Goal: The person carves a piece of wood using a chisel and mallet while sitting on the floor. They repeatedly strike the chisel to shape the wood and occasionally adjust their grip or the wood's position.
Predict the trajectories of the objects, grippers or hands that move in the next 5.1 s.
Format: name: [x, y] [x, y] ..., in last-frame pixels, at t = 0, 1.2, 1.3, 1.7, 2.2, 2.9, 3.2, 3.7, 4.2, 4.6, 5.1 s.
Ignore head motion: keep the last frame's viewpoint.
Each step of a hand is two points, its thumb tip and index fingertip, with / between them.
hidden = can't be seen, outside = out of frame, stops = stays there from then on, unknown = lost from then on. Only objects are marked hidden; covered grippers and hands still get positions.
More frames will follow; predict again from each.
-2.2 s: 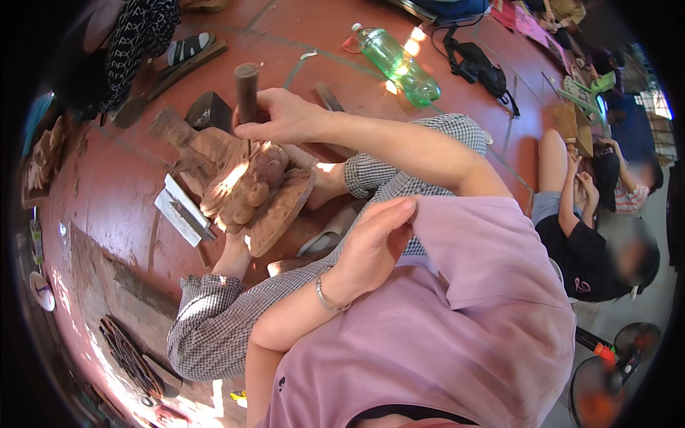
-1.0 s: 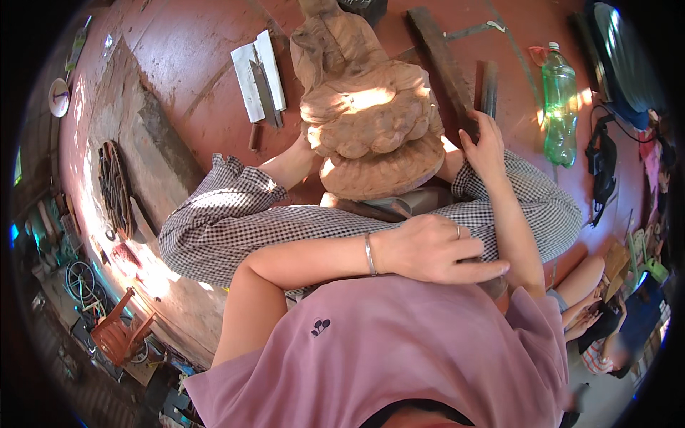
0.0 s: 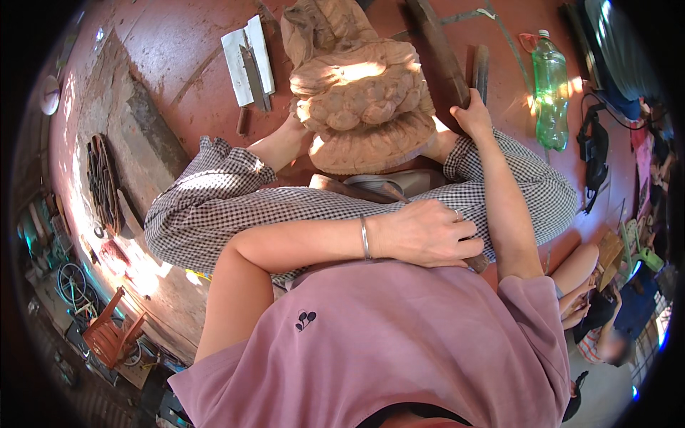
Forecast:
wooden-handled chisel: [475, 261] hidden hidden [437, 190] [407, 205] [344, 235] [330, 214] [339, 220] [336, 218] [343, 209] [353, 214]
long wooden mallet: [441, 53] [498, 71] [497, 68] [500, 65] [498, 109] [553, 97] [465, 258] [459, 273] [451, 318] [462, 260] [461, 258]
left hand: [456, 262]/[470, 243] [403, 190]/[398, 172] [404, 190]/[399, 171] [419, 196]/[407, 172] [449, 261]/[462, 255] [383, 228]/[365, 227] [376, 205]/[355, 208] [385, 211]/[360, 213] [387, 208]/[360, 213] [393, 201]/[367, 204] [398, 209]/[370, 208]
right hand: [453, 106]/[467, 90] [467, 84]/[476, 79] [465, 85]/[475, 81] [472, 79]/[482, 77] [489, 112]/[487, 111] [522, 131]/[533, 116] [535, 221]/[539, 187] [537, 254]/[536, 227] [527, 263]/[538, 250] [538, 251]/[540, 228] [538, 252]/[541, 229]

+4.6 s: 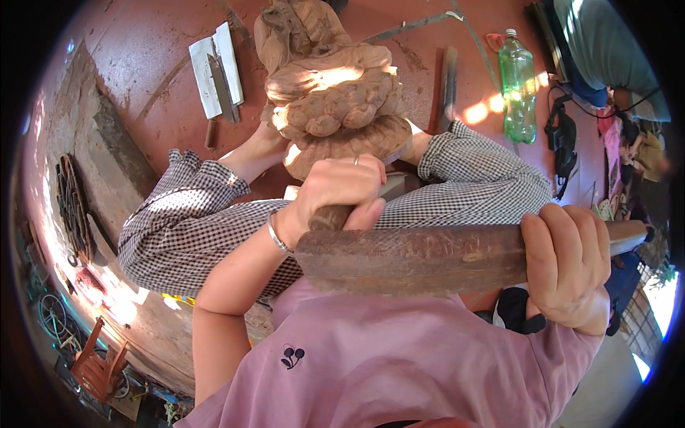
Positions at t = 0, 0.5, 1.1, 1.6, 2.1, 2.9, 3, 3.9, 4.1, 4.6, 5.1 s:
wooden-handled chisel: [330, 218] [340, 223] [339, 241] [350, 252] [365, 251] [368, 244] [372, 233] [396, 198] [406, 192] [415, 253] [431, 238]
long wooden mallet: [455, 257] [454, 255] [450, 327] [465, 290] [475, 266] [467, 286] [467, 243] [470, 246] [484, 259] [497, 284] [500, 267]
left hand: [381, 205]/[354, 210] [385, 213]/[357, 215] [380, 219]/[358, 225] [386, 225]/[368, 231] [394, 219]/[381, 228] [405, 217]/[385, 223] [404, 216]/[388, 223] [416, 243]/[414, 234] [424, 258]/[418, 251] [435, 236]/[411, 232] [448, 214]/[421, 218]
right hand: [529, 239]/[533, 217] [529, 239]/[533, 218] [516, 250]/[516, 241] [516, 240]/[517, 233] [527, 226]/[529, 216] [517, 229]/[526, 209] [519, 228]/[527, 206] [504, 221]/[512, 206] [504, 221]/[518, 209] [511, 216]/[525, 215] [514, 204]/[529, 195]

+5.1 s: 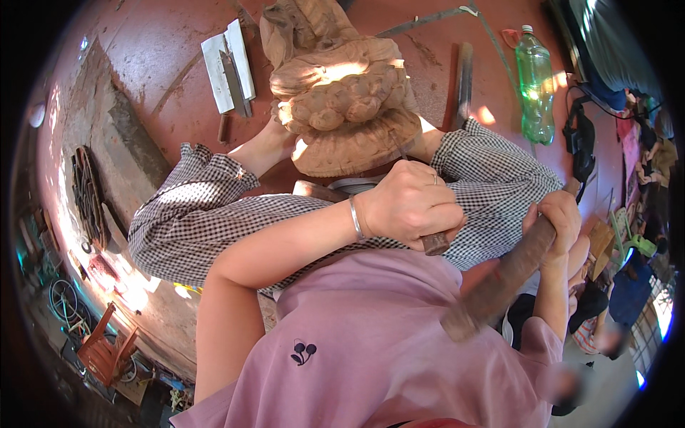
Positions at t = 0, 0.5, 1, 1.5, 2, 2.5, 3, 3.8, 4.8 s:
wooden-handled chisel: [433, 240] [432, 252] [429, 236] [198, 23] [219, 69] stops
long wooden mallet: [508, 274] [506, 269] [498, 247] [469, 67] [463, 80] [461, 74] [481, 74] [482, 80] [484, 70]
flat metal scraper blade: [232, 82] [232, 82] [232, 82] [232, 82] [232, 82] [232, 82] [227, 80] [227, 80] [310, 10]
left hand: [454, 215]/[425, 218] [454, 231]/[426, 230] [443, 218]/[427, 215] [235, 23]/[223, 23] [231, 82]/[217, 62] [245, 82]/[239, 83] [243, 98]/[235, 94] [255, 102]/[244, 100] [331, 91]/[332, 84]
right hand: [527, 208]/[542, 199] [525, 202]/[539, 203] [521, 197]/[535, 194] [497, 103]/[503, 83] [483, 114]/[492, 88] [478, 115]/[489, 88] [479, 112]/[501, 95] [475, 109]/[494, 98] [446, 71]/[440, 63]

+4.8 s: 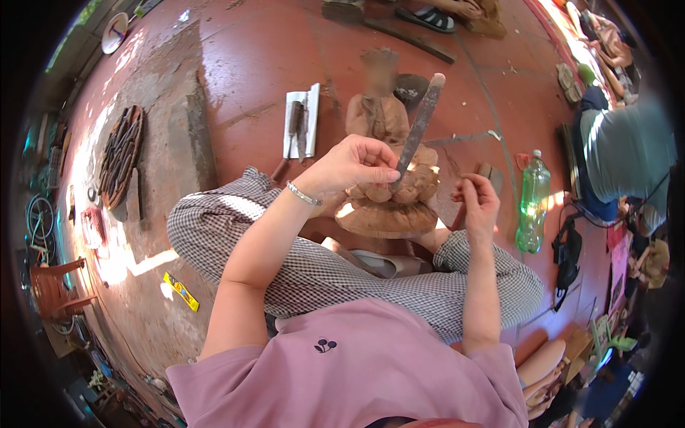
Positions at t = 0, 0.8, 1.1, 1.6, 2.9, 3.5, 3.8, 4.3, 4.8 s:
flat metal scraper blade: [418, 128] [454, 189] [434, 200] [484, 200] [462, 200] [459, 200] [459, 198] [458, 182] [467, 190]
left hand: [395, 175]/[396, 171] [427, 234]/[421, 232] [414, 217]/[413, 215] [383, 266]/[395, 260] [392, 263]/[394, 260] stops
right hand: [466, 183]/[463, 176] [455, 190]/[461, 178] [440, 201]/[429, 199] [455, 198]/[451, 195] [425, 218]/[428, 217] [423, 219]/[427, 217] [423, 216]/[429, 217] stops

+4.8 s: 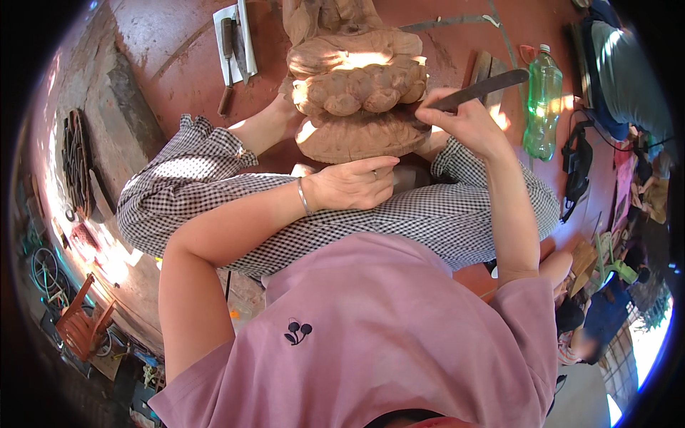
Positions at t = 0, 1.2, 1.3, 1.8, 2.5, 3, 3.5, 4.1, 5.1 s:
flat metal scraper blade: [473, 91] [466, 93] [469, 95] [463, 86] [464, 83] [472, 110] [459, 122] [426, 69] [451, 104]
right hand: [415, 118]/[420, 117] [413, 122]/[414, 121] [411, 126]/[412, 124] [415, 117]/[418, 117] [414, 116]/[418, 115] [417, 109]/[423, 110] [422, 129]/[423, 117] [398, 109]/[398, 96] [392, 131]/[401, 125]

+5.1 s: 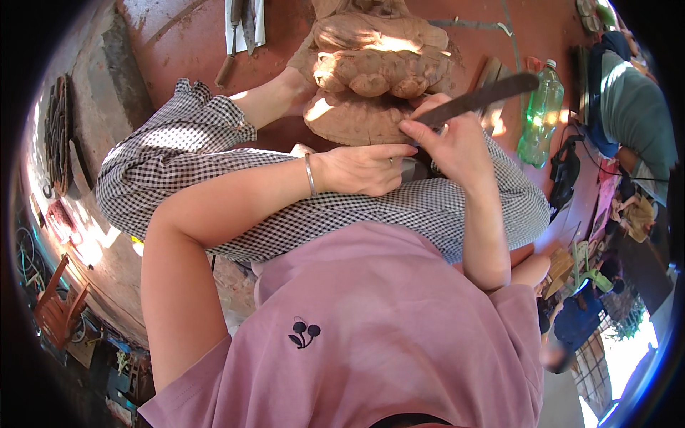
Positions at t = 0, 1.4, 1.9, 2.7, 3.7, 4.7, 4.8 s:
flat metal scraper blade: [471, 102] [470, 99] [478, 98] [476, 118] [427, 81] [298, 141] [311, 124]
left hand: [383, 172]/[386, 166] [384, 173]/[387, 166] [383, 173]/[387, 166] [379, 174]/[386, 169] [372, 166]/[381, 164] [336, 131]/[337, 123] [347, 119]/[348, 113]
right hand: [409, 119]/[417, 115] [411, 120]/[419, 117] [408, 119]/[415, 116] [411, 127]/[419, 121] [394, 116]/[398, 110] [350, 181]/[365, 130] [343, 183]/[373, 122]

